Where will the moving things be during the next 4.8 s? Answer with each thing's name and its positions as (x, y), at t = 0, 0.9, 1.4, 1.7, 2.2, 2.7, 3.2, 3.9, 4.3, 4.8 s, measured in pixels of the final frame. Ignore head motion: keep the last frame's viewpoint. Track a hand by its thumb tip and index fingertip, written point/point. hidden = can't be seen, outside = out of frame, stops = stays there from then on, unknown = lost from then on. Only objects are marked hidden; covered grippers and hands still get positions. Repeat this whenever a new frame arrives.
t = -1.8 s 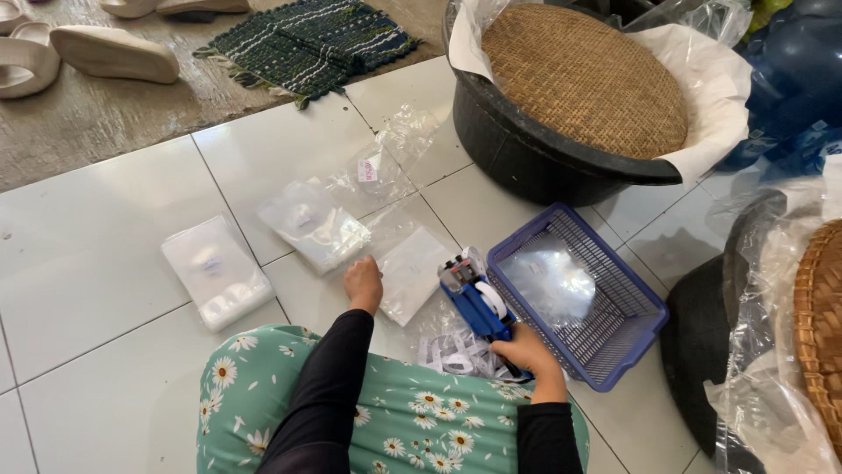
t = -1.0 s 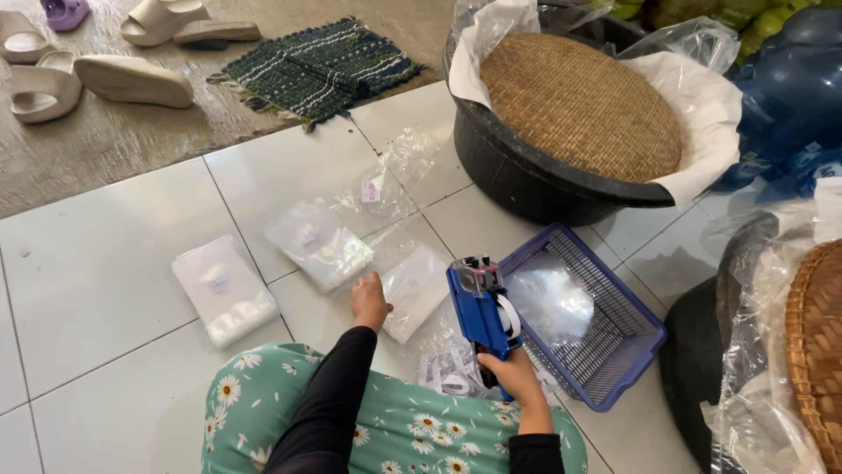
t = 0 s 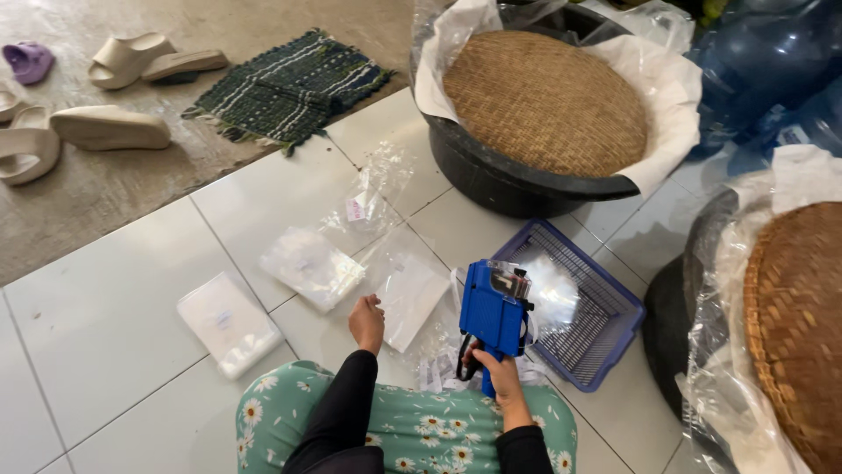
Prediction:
blue price label gun: (493, 311) (518, 353) (462, 312) (441, 310) (432, 317) (465, 327) (500, 325) (540, 363) (511, 352) (462, 309)
clear plastic bag: (405, 279) (531, 284) hidden hidden hidden hidden hidden hidden hidden hidden
clear plastic bag: hidden (403, 300) (403, 300) (403, 300) (403, 300) (403, 300) (417, 276) (529, 278) hidden hidden
left hand: (373, 289)/(379, 300) (483, 280)/(468, 261) (392, 314)/(366, 290) (399, 325)/(378, 290) (398, 327)/(377, 296) (391, 321)/(373, 299) (383, 290)/(384, 285) (499, 288)/(487, 276) (413, 296)/(406, 283) (398, 323)/(374, 292)
right hand: (475, 349)/(472, 342) (494, 394)/(489, 384) (468, 353)/(478, 357) (449, 350)/(462, 349) (446, 352)/(455, 350) (467, 369)/(478, 362) (485, 369)/(478, 358) (525, 416)/(507, 404) (506, 410)/(493, 394) (469, 355)/(473, 344)

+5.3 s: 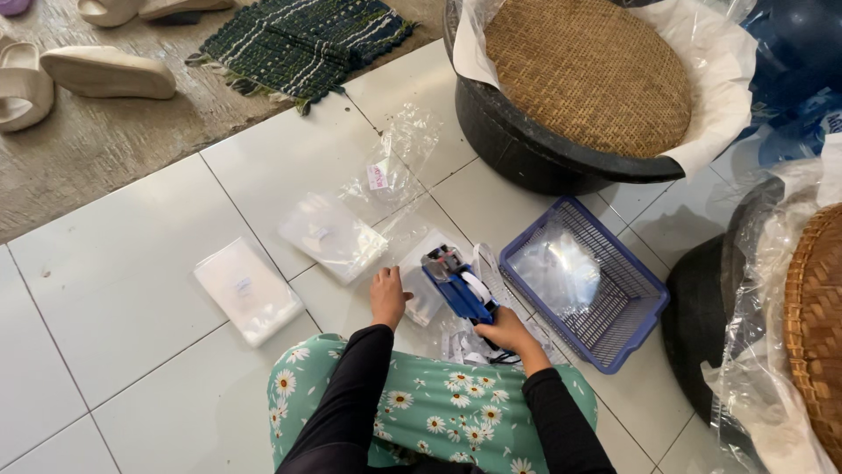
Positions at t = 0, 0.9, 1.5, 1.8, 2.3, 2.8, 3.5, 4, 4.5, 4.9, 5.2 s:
blue price label gun: (458, 284) (489, 300) (532, 307) (568, 343) (553, 330) (473, 282) (449, 282) (494, 299) (590, 312) (572, 310) (518, 287)
clear plastic bag: (422, 273) (422, 273) (425, 256) (495, 251) (556, 258) hidden hidden hidden hidden hidden hidden
clear plastic bag: hidden hidden hidden (425, 275) (425, 275) (425, 275) (425, 275) (425, 275) (496, 251) (541, 252) hidden
left hand: (412, 292)/(398, 263) (410, 291)/(394, 271) (392, 263)/(395, 257) (465, 246)/(464, 250) (493, 263)/(487, 249) (409, 289)/(387, 259) (405, 285)/(394, 267) (402, 280)/(395, 271) (457, 245)/(457, 253) (484, 269)/(467, 250) (411, 295)/(385, 263)
right hand: (472, 327)/(478, 324) (492, 345)/(496, 339) (516, 357)/(507, 342) (553, 399)/(532, 383) (543, 388)/(524, 375) (487, 328)/(492, 327) (467, 319)/(472, 311) (501, 344)/(504, 338) (573, 358)/(553, 342) (556, 358)/(539, 345) (515, 339)/(508, 331)

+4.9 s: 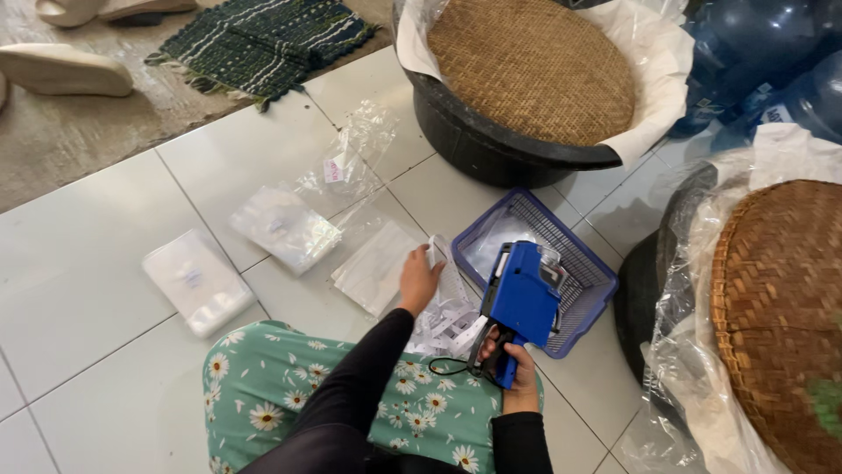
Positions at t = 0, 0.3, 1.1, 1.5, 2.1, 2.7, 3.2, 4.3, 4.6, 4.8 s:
blue price label gun: (524, 298) (472, 276) (421, 286) (464, 284) (472, 286) (469, 288) (505, 290) (414, 280) (440, 301) (453, 286)
clear plastic bag: (376, 266) (376, 266) (376, 266) (376, 266) (381, 268) (380, 244) (491, 241) hidden hidden hidden
left hand: (441, 261)/(425, 243) (371, 289)/(344, 257) (369, 293)/(351, 266) (370, 289)/(347, 269) (346, 269)/(344, 274) (338, 251)/(342, 255) (463, 241)/(443, 227) (363, 283)/(357, 259) (367, 289)/(357, 261) (365, 286)/(349, 265)
right hand: (508, 345)/(493, 334) (469, 328)/(463, 321) (438, 323)/(446, 318) (460, 333)/(460, 326) (461, 334)/(457, 326) (458, 337)/(455, 327) (481, 334)/(475, 322) (433, 316)/(439, 310) (460, 337)/(468, 327) (456, 333)/(461, 326)

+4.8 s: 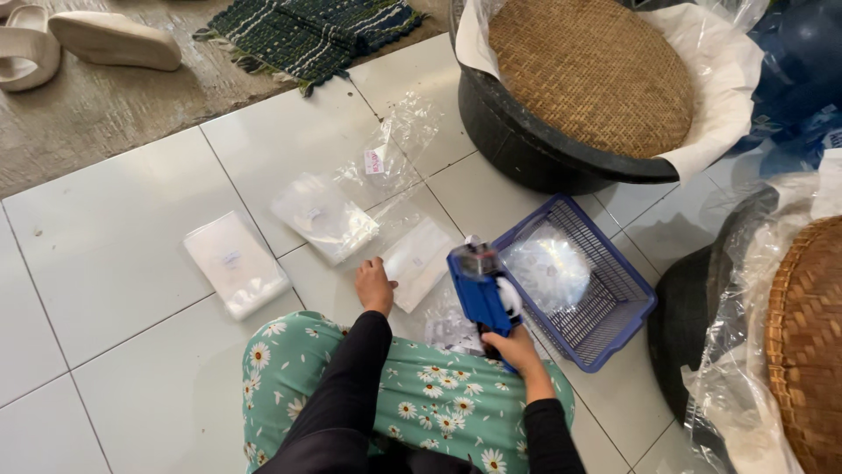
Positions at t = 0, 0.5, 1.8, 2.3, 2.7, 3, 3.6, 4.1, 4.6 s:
blue price label gun: (483, 287) (523, 294) (528, 304) (464, 272) (458, 273) (451, 278) (467, 294) (526, 291) (523, 292)
left hand: (394, 280)/(381, 257) (382, 261)/(381, 261) (404, 261)/(384, 237) (399, 283)/(387, 255) (389, 275)/(392, 248) (405, 282)/(400, 249) (404, 282)/(395, 249) (382, 264)/(382, 234) (425, 277)/(421, 248)
right hand: (484, 335)/(488, 328) (521, 347)/(502, 342) (527, 362)/(508, 356) (473, 318)/(473, 308) (469, 317)/(471, 317) (466, 320)/(473, 313) (486, 333)/(492, 323) (505, 336)/(500, 325) (503, 337)/(499, 326)

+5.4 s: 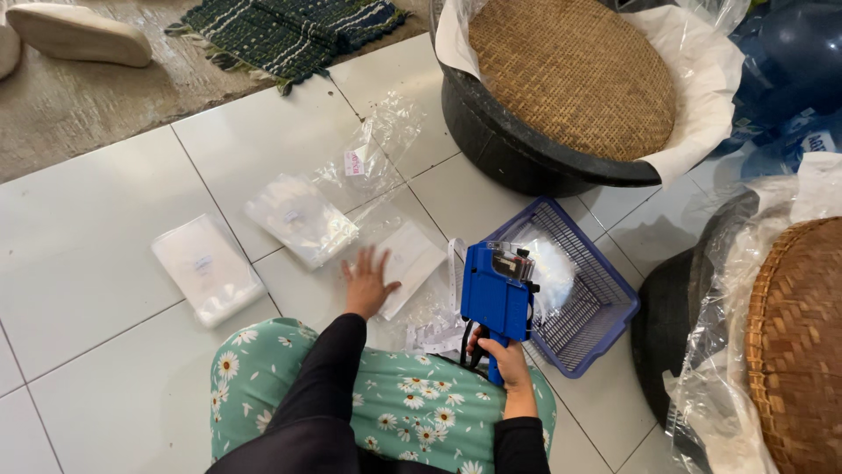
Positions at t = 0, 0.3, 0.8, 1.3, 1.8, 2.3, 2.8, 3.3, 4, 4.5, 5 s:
blue price label gun: (497, 294) (490, 292) (541, 299) (514, 293) (455, 287) (428, 281) (452, 304) (474, 289) (491, 292) (508, 300) (442, 278)
clear plastic bag: (407, 265) (397, 263) (493, 243) hidden hidden hidden hidden hidden hidden hidden hidden
clear plastic bag: hidden hidden (393, 268) (393, 268) (393, 268) (393, 268) (393, 268) (393, 268) (402, 255) (508, 252) hidden
left hand: (404, 281)/(388, 243) (360, 264)/(352, 261) (449, 246)/(453, 242) (436, 256)/(426, 233) (384, 285)/(370, 251) (392, 291)/(386, 259) (389, 283)/(393, 255) (390, 284)/(393, 249) (372, 246)/(376, 246) (471, 256)/(467, 232) (384, 289)/(372, 254)
right hand: (481, 342)/(477, 331) (476, 340)/(472, 329) (509, 342)/(502, 328) (491, 340)/(485, 328) (455, 330)/(459, 331) (443, 322)/(454, 317) (470, 347)/(477, 339) (471, 339)/(470, 332) (478, 342)/(469, 331) (499, 357)/(482, 346) (453, 322)/(457, 322)

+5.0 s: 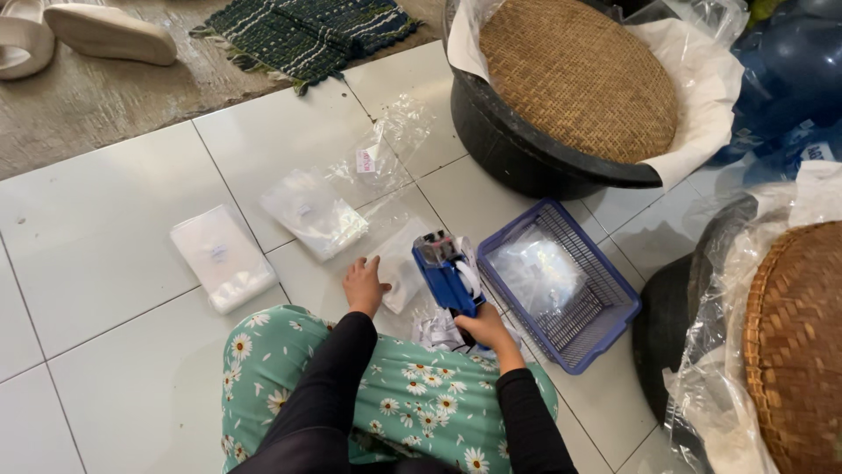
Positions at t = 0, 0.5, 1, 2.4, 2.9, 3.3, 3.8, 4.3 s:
blue price label gun: (447, 275) (430, 276) (458, 296) (490, 287) (543, 296) (472, 275) (439, 277) (447, 288)
clear plastic bag: (401, 262) (401, 262) (401, 262) (408, 251) (515, 242) (539, 272) stops
left hand: (391, 285)/(379, 250) (390, 288)/(383, 253) (391, 286)/(383, 252) (375, 247)/(377, 243) (493, 247)/(483, 238) (394, 285)/(389, 246) (390, 285)/(385, 245) (388, 281)/(383, 245)
right hand: (457, 318)/(460, 320) (447, 316)/(454, 309) (474, 336)/(479, 330) (483, 335)/(481, 325) (515, 339)/(507, 327) (472, 319)/(473, 318) (454, 318)/(458, 314) (465, 325)/(470, 321)

